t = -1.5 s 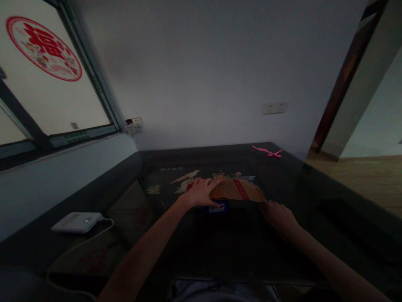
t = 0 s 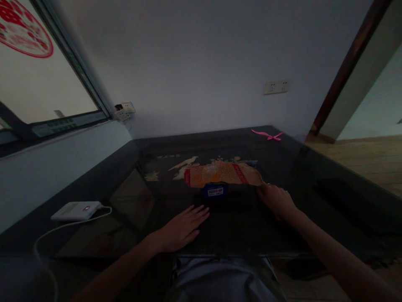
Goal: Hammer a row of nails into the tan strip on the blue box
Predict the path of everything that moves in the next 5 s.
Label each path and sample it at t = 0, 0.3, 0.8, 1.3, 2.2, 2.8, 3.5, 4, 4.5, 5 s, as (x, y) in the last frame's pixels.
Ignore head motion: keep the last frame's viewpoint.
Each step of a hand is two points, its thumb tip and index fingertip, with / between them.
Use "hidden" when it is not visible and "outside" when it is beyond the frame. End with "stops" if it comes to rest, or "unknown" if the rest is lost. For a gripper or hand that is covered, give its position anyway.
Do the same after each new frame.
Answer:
hammer with wooden handle: (262, 185) (263, 185) (262, 186) (261, 184) (262, 183) (264, 183) (264, 182) (264, 182) (264, 182) (266, 174)
thin metal nail: hidden hidden hidden hidden (208, 177) (201, 168) stops
left hand: (199, 232)/(211, 214) (226, 232)/(241, 217) (222, 212)/(233, 209) (210, 210)/(213, 210) (209, 182)/(211, 179) (201, 165)/(201, 164) (200, 165)/(200, 163) (200, 166)/(201, 164) (200, 168)/(201, 166) (200, 170)/(201, 169)
right hand: (259, 190)/(258, 186) (259, 190)/(259, 186) (259, 189)/(259, 185) (258, 190)/(259, 184) (256, 189)/(258, 183) (255, 187)/(259, 184) (256, 186)/(260, 185) (257, 187)/(260, 186) (257, 186)/(262, 186) (265, 178)/(267, 178)

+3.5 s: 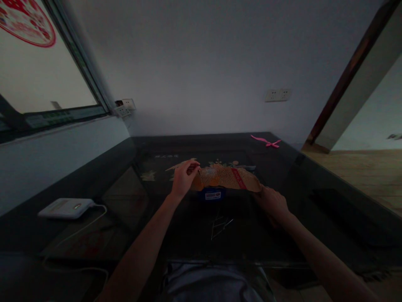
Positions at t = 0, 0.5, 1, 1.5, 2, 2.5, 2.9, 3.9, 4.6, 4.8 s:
hammer with wooden handle: (261, 189) (262, 189) (262, 188) (264, 180) (258, 159) (234, 161) (226, 172) (230, 162) (247, 172) (253, 172)
left hand: (199, 168)/(200, 166) (199, 169)/(200, 167) (199, 171)/(200, 169) (198, 173)/(200, 171) (199, 172)/(199, 173) (198, 173)/(198, 173) (198, 173)/(198, 174) (199, 174)/(198, 175) (190, 169)/(191, 160) (193, 176)/(197, 172)
right hand: (253, 192)/(257, 191) (255, 193)/(258, 192) (254, 192)/(259, 192) (263, 185)/(265, 185) (253, 172)/(251, 164) (238, 173)/(243, 178) (235, 182)/(234, 181) (238, 177)/(245, 183) (246, 181)/(245, 187) (252, 182)/(248, 184)

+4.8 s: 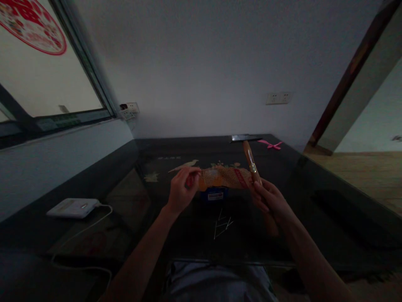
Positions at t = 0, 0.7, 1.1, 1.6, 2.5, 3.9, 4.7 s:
hammer with wooden handle: (254, 172) (254, 175) (258, 175) (257, 176) (253, 178) (242, 184) (240, 183)
left hand: (196, 177)/(200, 173) (220, 214)/(223, 215) (223, 218)/(223, 217) (204, 168)/(203, 167) (204, 172)/(204, 170) stops
right hand: (254, 182)/(250, 184) (253, 185)/(252, 187) (254, 182)/(255, 186) (253, 183)/(253, 187) (250, 185)/(250, 188) (237, 194)/(237, 193) (236, 194)/(237, 193)

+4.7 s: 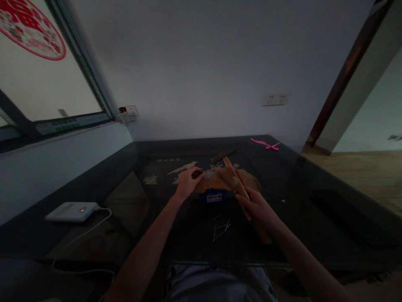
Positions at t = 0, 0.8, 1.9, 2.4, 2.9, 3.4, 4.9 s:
hammer with wooden handle: (239, 185) (236, 169) (233, 171) (232, 173) (243, 172) (261, 174) (257, 178)
left hand: (204, 175)/(203, 174) (203, 176)/(204, 175) (204, 176)/(203, 176) (204, 176)/(203, 176) (204, 176)/(204, 175) (196, 169)/(197, 164) (220, 196)/(223, 195)
right hand: (235, 196)/(235, 195) (240, 183)/(245, 184) (238, 185)/(239, 185) (239, 187)/(238, 186) (245, 187)/(246, 188) (257, 183)/(254, 181) (252, 185)/(250, 183)

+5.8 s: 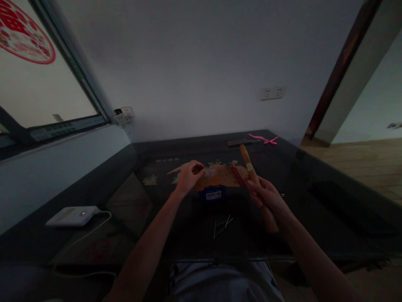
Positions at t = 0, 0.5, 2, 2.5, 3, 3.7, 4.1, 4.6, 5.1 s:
hammer with wooden handle: (252, 174) (250, 175) (232, 169) (231, 171) (239, 170) (256, 175) stops
right hand: (247, 182)/(247, 181) (245, 184)/(244, 182) (238, 184)/(239, 184) (238, 187)/(232, 181) (242, 187)/(241, 185) (251, 184)/(250, 180) stops

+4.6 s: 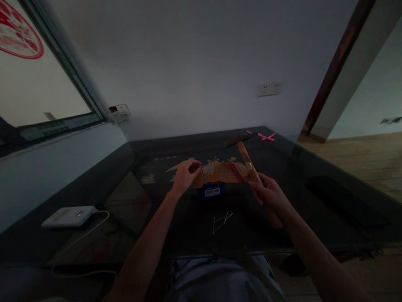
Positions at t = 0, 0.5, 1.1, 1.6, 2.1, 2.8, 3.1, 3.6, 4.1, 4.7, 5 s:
left hand: (200, 169)/(201, 167) (200, 166)/(201, 160) (225, 224)/(227, 224) (221, 218)/(224, 218) (221, 213)/(227, 212) (203, 161)/(204, 159) (204, 163)/(205, 161) (204, 164)/(205, 162) (206, 169)/(206, 162) (205, 168)/(204, 167) (204, 168)/(203, 167)

